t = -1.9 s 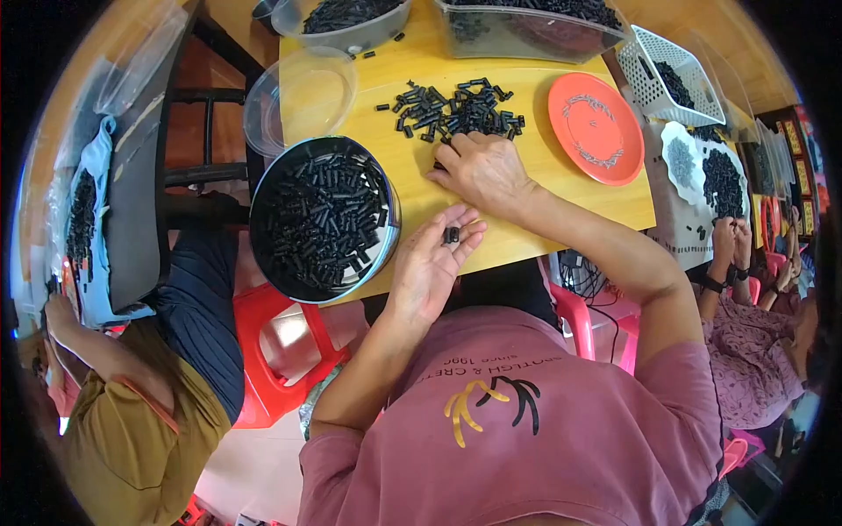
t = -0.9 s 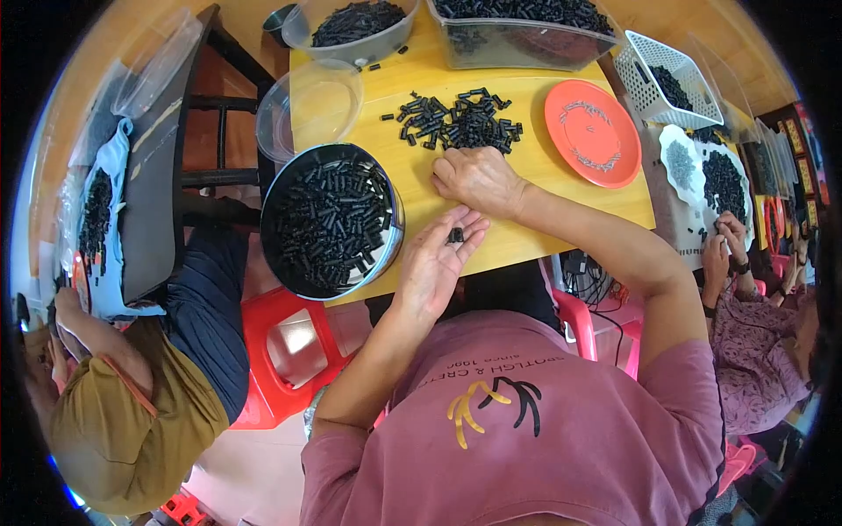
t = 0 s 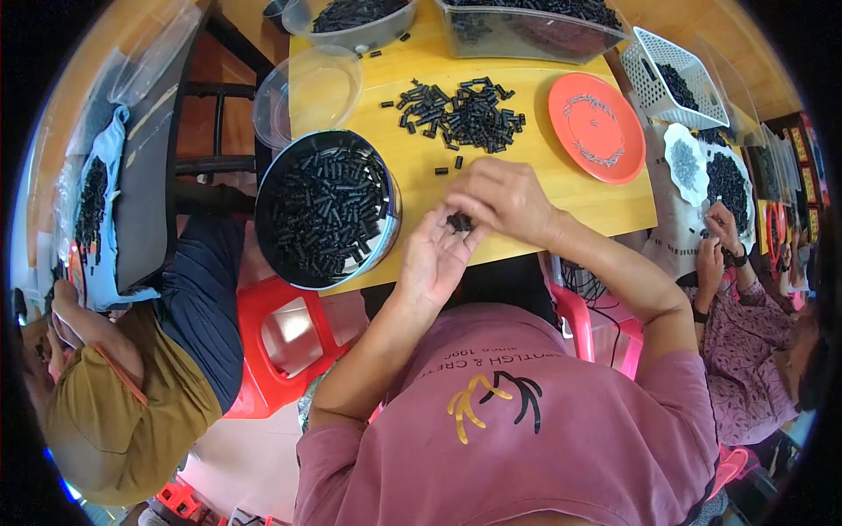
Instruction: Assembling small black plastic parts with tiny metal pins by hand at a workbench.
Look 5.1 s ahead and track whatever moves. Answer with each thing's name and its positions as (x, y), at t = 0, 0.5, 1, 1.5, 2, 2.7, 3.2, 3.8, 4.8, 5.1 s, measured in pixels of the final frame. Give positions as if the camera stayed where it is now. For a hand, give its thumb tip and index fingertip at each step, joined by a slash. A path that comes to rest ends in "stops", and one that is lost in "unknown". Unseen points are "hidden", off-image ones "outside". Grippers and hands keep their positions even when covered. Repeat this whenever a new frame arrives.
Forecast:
round metal tin: (328, 209) (328, 209) (328, 209) (328, 209) (328, 209) (328, 209) (328, 209) (328, 209) (351, 204) (351, 204)
handful of black plastic parts: (459, 222) (456, 226) (455, 221) (459, 227) (392, 165) hidden hidden hidden hidden hidden
left hand: (436, 202)/(455, 197) (442, 203)/(468, 199) (435, 199)/(463, 195) (443, 206)/(471, 203) (371, 140)/(406, 132) (315, 84)/(319, 92) (357, 106)/(346, 106) (385, 87)/(370, 97) (294, 317)/(283, 299) (339, 402)/(340, 396)
right hand: (455, 203)/(455, 189) (449, 178)/(453, 168) (468, 199)/(459, 184) (462, 178)/(462, 167) (508, 176)/(497, 158) (586, 173)/(591, 154) (600, 179)/(600, 162) (508, 220)/(501, 199) (423, 242)/(412, 219) (427, 232)/(409, 212)

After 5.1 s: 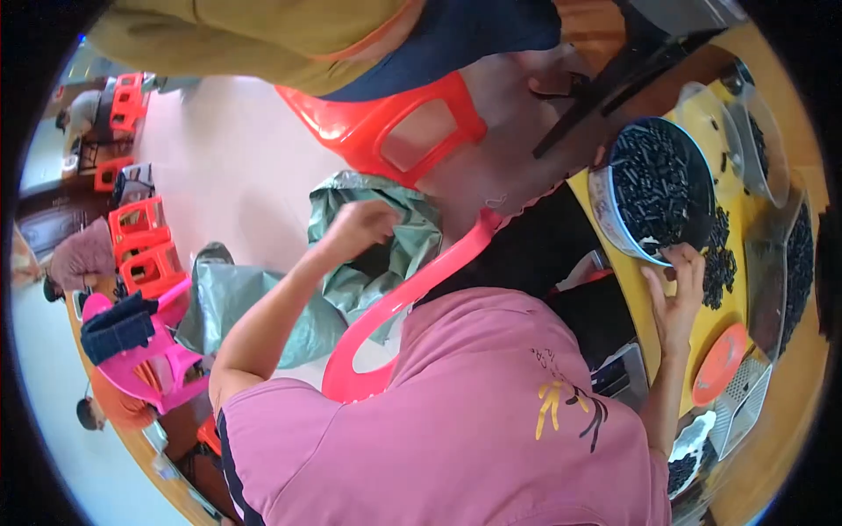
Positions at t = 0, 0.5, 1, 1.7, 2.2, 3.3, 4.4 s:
round metal tin: (653, 191) (650, 193) (359, 224) (321, 273) (328, 262) (597, 198) hidden
open green woven sack: (379, 252) (379, 247) (328, 238) (318, 240) (323, 239) (395, 192) (395, 192)
left hand: (392, 222)/(397, 219) (337, 261)/(325, 251) (294, 248)/(293, 239) (306, 263)/(301, 245) (302, 256)/(300, 238) (413, 249)/(440, 217) (504, 261)/(512, 253)
right hand: (648, 268)/(666, 251) (660, 265)/(685, 258) (454, 268)/(454, 222) (334, 261)/(345, 221) (331, 252)/(354, 212) (580, 281)/(629, 269) unknown

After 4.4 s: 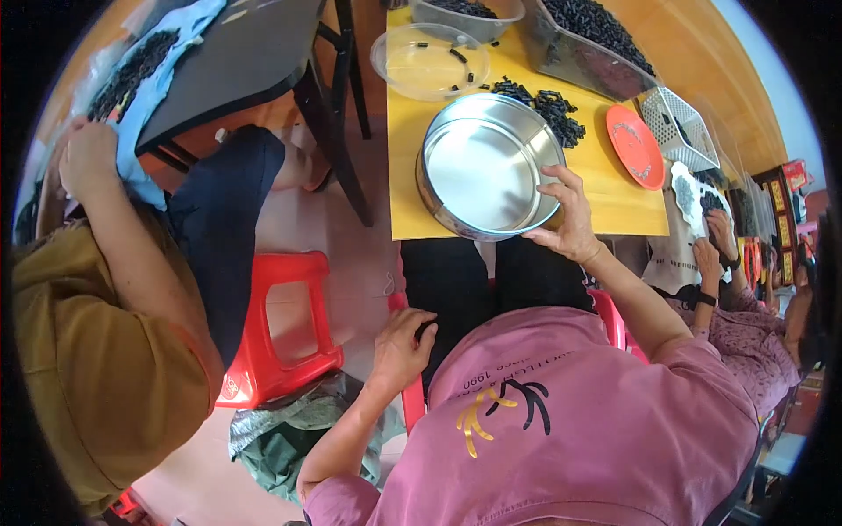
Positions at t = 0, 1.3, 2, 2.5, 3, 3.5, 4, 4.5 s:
round metal tin: hidden (478, 170) (476, 165) (445, 148) (471, 165) (459, 159) stops
left hand: (433, 328)/(431, 316) (414, 332)/(417, 321) (455, 279)/(478, 252) (409, 232)/(411, 201) (365, 81)/(332, 82) (364, 84)/(336, 78) (332, 127)/(336, 128) (445, 214)/(427, 181)

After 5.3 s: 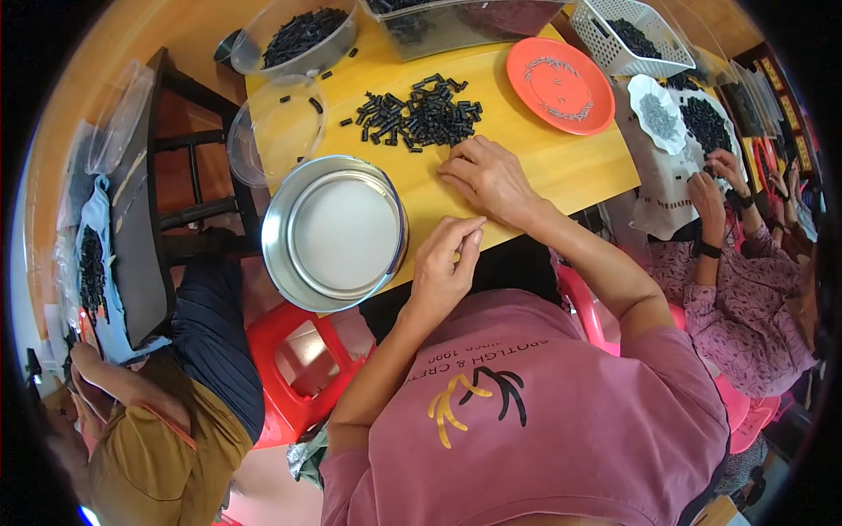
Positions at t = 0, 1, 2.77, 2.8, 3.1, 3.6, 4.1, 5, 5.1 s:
small black plastic part: hidden hidden (469, 209) (469, 207) (476, 201) (476, 204) (483, 195) (477, 211) (474, 210)
tiny metal pin: hidden hidden hidden hidden hidden (560, 99) (500, 167) hidden hidden
left hand: (478, 235)/(482, 220) (478, 210)/(482, 193) (469, 217)/(468, 205) (468, 217)/(468, 204) (472, 208)/(473, 198) (473, 211)/(473, 200) (481, 207)/(480, 191) (476, 222)/(476, 206) (474, 222)/(474, 206)
right hand: (451, 178)/(449, 168) (464, 154)/(468, 145) (519, 130)/(520, 121) (530, 119)/(531, 110) (587, 92)/(587, 86) (567, 102)/(569, 98) (510, 174)/(513, 166) (456, 170)/(464, 157) (450, 171)/(459, 161)

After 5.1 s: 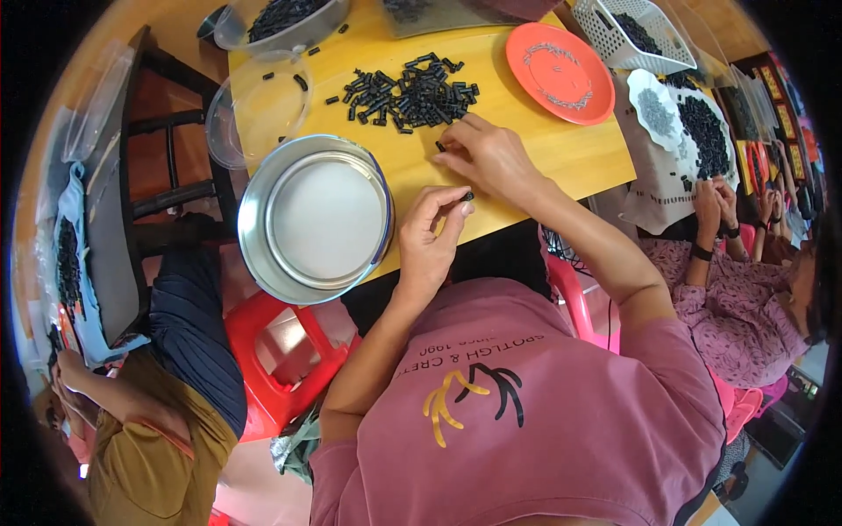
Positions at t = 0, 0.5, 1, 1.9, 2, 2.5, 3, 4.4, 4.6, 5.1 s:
small black plastic part: (467, 196) (466, 187) (475, 187) (472, 187) (472, 187) (486, 186) (493, 236) (272, 229) stops
small black plastic sleeve: (439, 147) (469, 175) (482, 184) (489, 183) (490, 183) (495, 183) hidden hidden hidden hidden
small black plastic part: hidden hidden hidden hidden hidden hidden hidden (479, 160) (478, 175) (455, 185)
left hand: (466, 208)/(467, 192) (466, 198)/(463, 183) (473, 197)/(472, 184) (469, 197)/(470, 188) (472, 196)/(473, 187) (478, 196)/(477, 180) (489, 239)/(490, 226) (468, 175)/(466, 153) (472, 183)/(470, 171) (456, 192)/(452, 176)
right hand: (442, 154)/(452, 144) (476, 172)/(476, 168) (489, 182)/(488, 180) (480, 182)/(486, 185) (478, 180)/(485, 184) (503, 164)/(486, 192) (501, 224)/(476, 226) (488, 170)/(486, 163) (488, 181)/(489, 175) (538, 114)/(537, 105)

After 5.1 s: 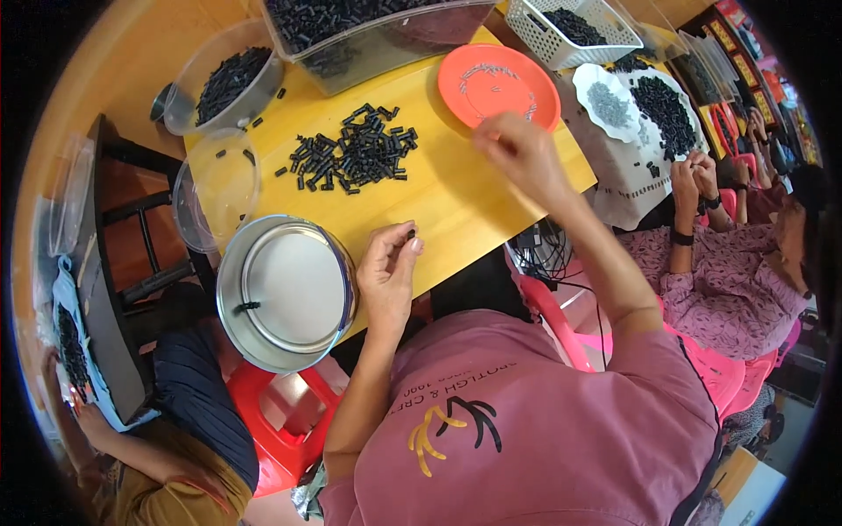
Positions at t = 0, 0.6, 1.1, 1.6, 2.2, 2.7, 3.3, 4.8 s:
right hand: (482, 144)/(479, 136) (501, 97)/(507, 92) (504, 101)/(505, 94) (514, 86)/(516, 80) (507, 97)/(512, 92) (516, 85)/(518, 79) (503, 90)/(501, 81) (416, 175)/(415, 164)

